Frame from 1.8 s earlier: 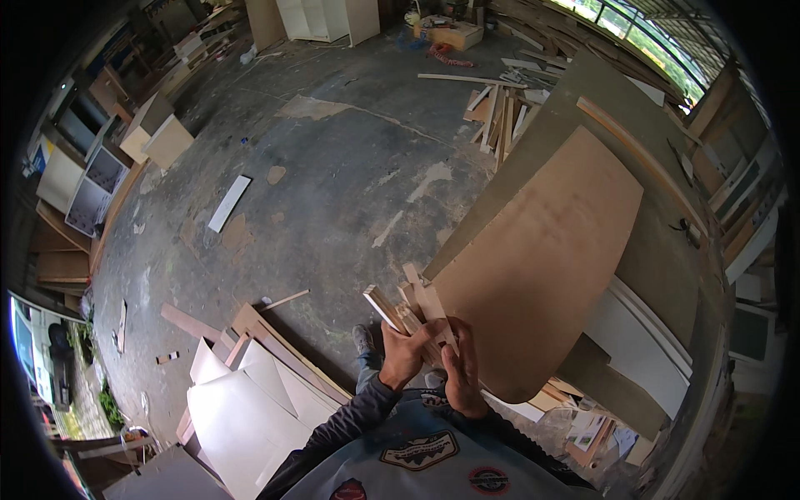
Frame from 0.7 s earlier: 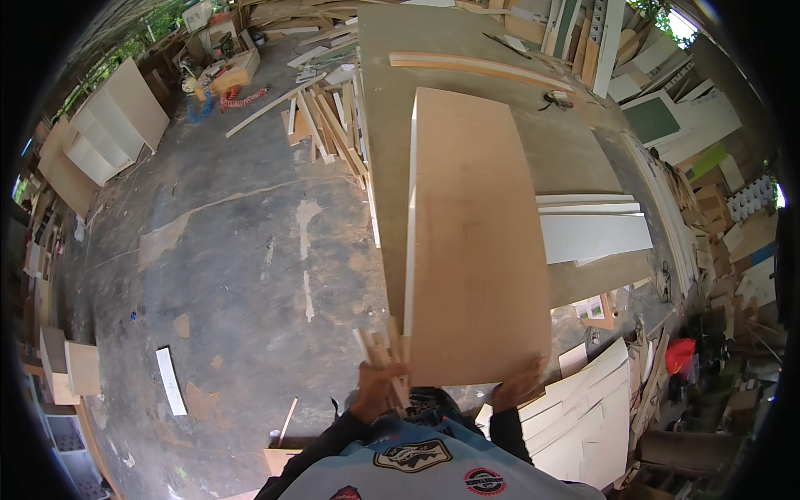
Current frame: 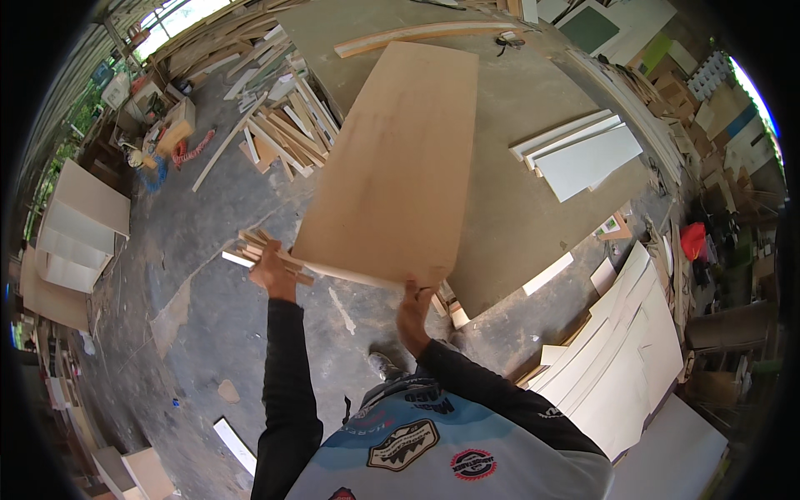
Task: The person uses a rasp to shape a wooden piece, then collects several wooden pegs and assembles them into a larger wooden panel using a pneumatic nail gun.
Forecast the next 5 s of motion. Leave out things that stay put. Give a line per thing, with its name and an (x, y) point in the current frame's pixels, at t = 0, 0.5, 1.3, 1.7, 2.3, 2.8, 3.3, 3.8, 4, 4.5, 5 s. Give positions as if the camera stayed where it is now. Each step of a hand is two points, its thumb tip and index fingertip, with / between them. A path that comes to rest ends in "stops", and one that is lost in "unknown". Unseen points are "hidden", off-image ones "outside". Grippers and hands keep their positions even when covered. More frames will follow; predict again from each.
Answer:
bundle of short wooden pegs: (262, 255) (268, 258) (258, 155) (281, 103) (281, 109) (285, 63) (311, 49) (335, 66) (335, 67) (329, 69) (329, 69)
plywood box panel with rounded corner: (398, 165) (372, 150) (403, 123) (414, 95) (402, 68) stops
left hand: (274, 241)/(269, 242) (272, 239)/(269, 241) (273, 147)/(269, 147) (282, 87)/(280, 88) (274, 97)/(283, 100) (283, 60)/(291, 63) (320, 50)/(320, 50) (336, 67)/(337, 54) (337, 71)/(340, 64) (335, 78)/(334, 72) (336, 78)/(335, 72)
right hand: (407, 276)/(425, 269) (447, 207)/(439, 211) (425, 149)/(425, 156) (424, 111)/(417, 123) (300, 102)/(308, 90) (286, 70)/(291, 64) (309, 66)/(320, 53) (323, 82)/(335, 70) (325, 84)/(334, 71) (330, 61)/(331, 67) (330, 61)/(333, 66)

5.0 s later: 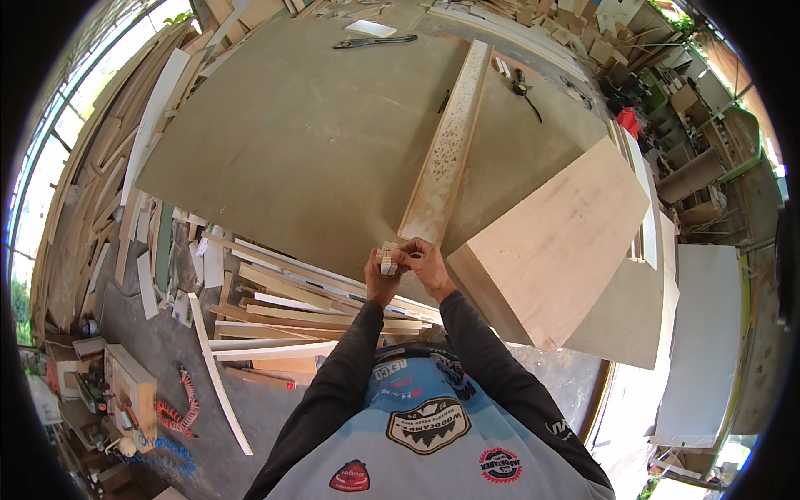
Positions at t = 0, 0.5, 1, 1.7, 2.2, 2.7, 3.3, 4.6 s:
bundle of short wooden pegs: (389, 257) (395, 257) (394, 260) (361, 249) (362, 250) (366, 252) (360, 256) (348, 255)
left hand: (405, 263)/(392, 252) (403, 265)/(390, 248) (403, 265)/(388, 251) (352, 236)/(372, 239) (353, 235)/(375, 237) (355, 236)/(378, 239) (344, 242)/(368, 239) (344, 250)/(360, 242)
right hand: (397, 250)/(399, 253) (406, 243)/(407, 246) (400, 260)/(397, 251) (380, 266)/(392, 249) (393, 253)/(391, 257) (402, 250)/(396, 257) (391, 272)/(388, 271) (379, 275)/(376, 277)

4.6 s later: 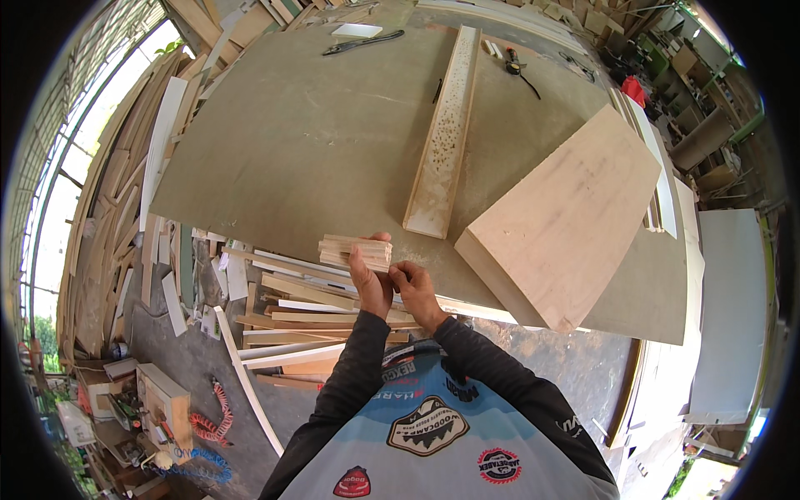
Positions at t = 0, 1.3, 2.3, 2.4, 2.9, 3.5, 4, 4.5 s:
bundle of short wooden pegs: (355, 252) (360, 211) stops
blue coiled air hose: (211, 466) (211, 466) (211, 466) (211, 466) (211, 466) (211, 466) (211, 466) (195, 474)
left hand: (349, 248)/(366, 239) (362, 409)/(364, 416) outside outside outside (205, 470)/(208, 470) (189, 430)/(185, 428) (191, 451)/(189, 449)
right hand: (389, 269)/(386, 272) (478, 383)/(484, 382) (333, 440)/(337, 437) (320, 455)/(322, 451) (280, 439)/(283, 434) (247, 459)/(258, 458) outside outside

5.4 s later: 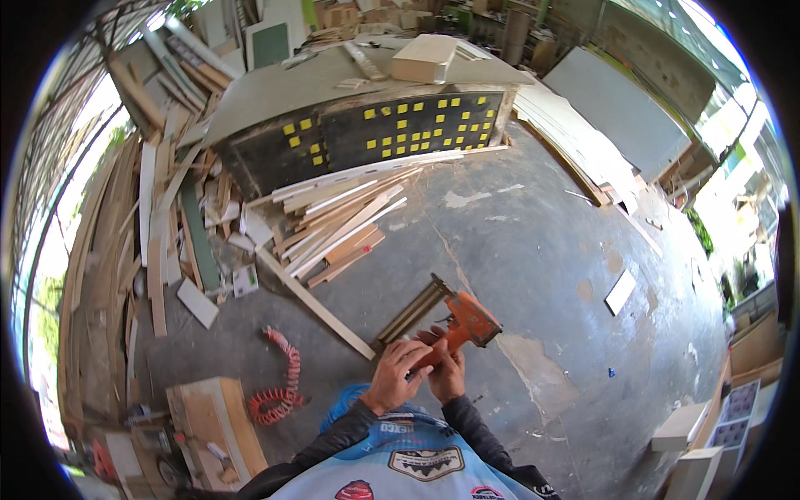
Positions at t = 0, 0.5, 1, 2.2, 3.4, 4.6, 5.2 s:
orange pneumatic nail gun: (450, 325) (537, 246) (538, 166) (482, 77) (472, 68) stops
blue coiled air hose: (348, 403) (428, 298) (449, 223) (441, 123) (441, 86) stops
single short wooden peg: hidden hidden hidden (322, 114) (449, 94) (446, 91) (440, 88)
left hand: (426, 369)/(427, 347) (451, 213)/(449, 211) (433, 131)/(434, 133) (332, 116)/(326, 117) (448, 92)/(458, 99) (448, 87)/(443, 89) (442, 84)/(438, 86)
right hand: (445, 342)/(435, 329) (539, 261)/(531, 262) (538, 178)/(537, 181) (485, 81)/(485, 83) (460, 83)/(457, 86) (448, 90)/(447, 96) (446, 93)/(444, 90)

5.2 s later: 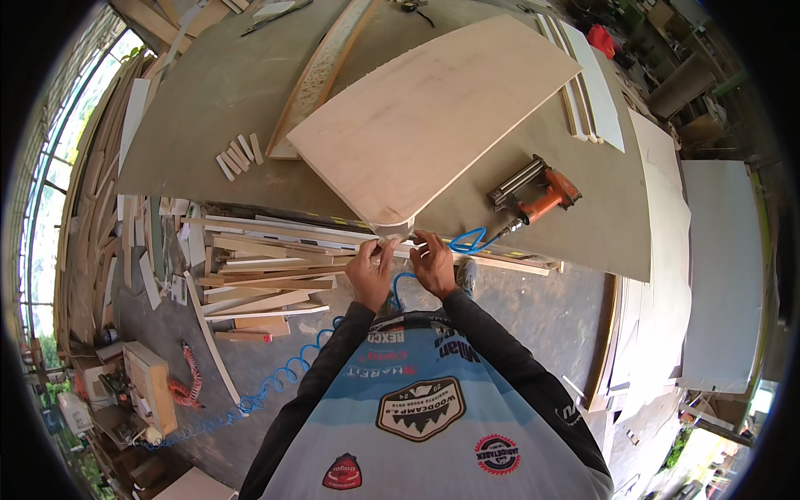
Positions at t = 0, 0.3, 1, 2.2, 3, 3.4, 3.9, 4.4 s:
left hand: (394, 245)/(381, 244) (401, 234)/(391, 232) (404, 228)/(397, 223) stops

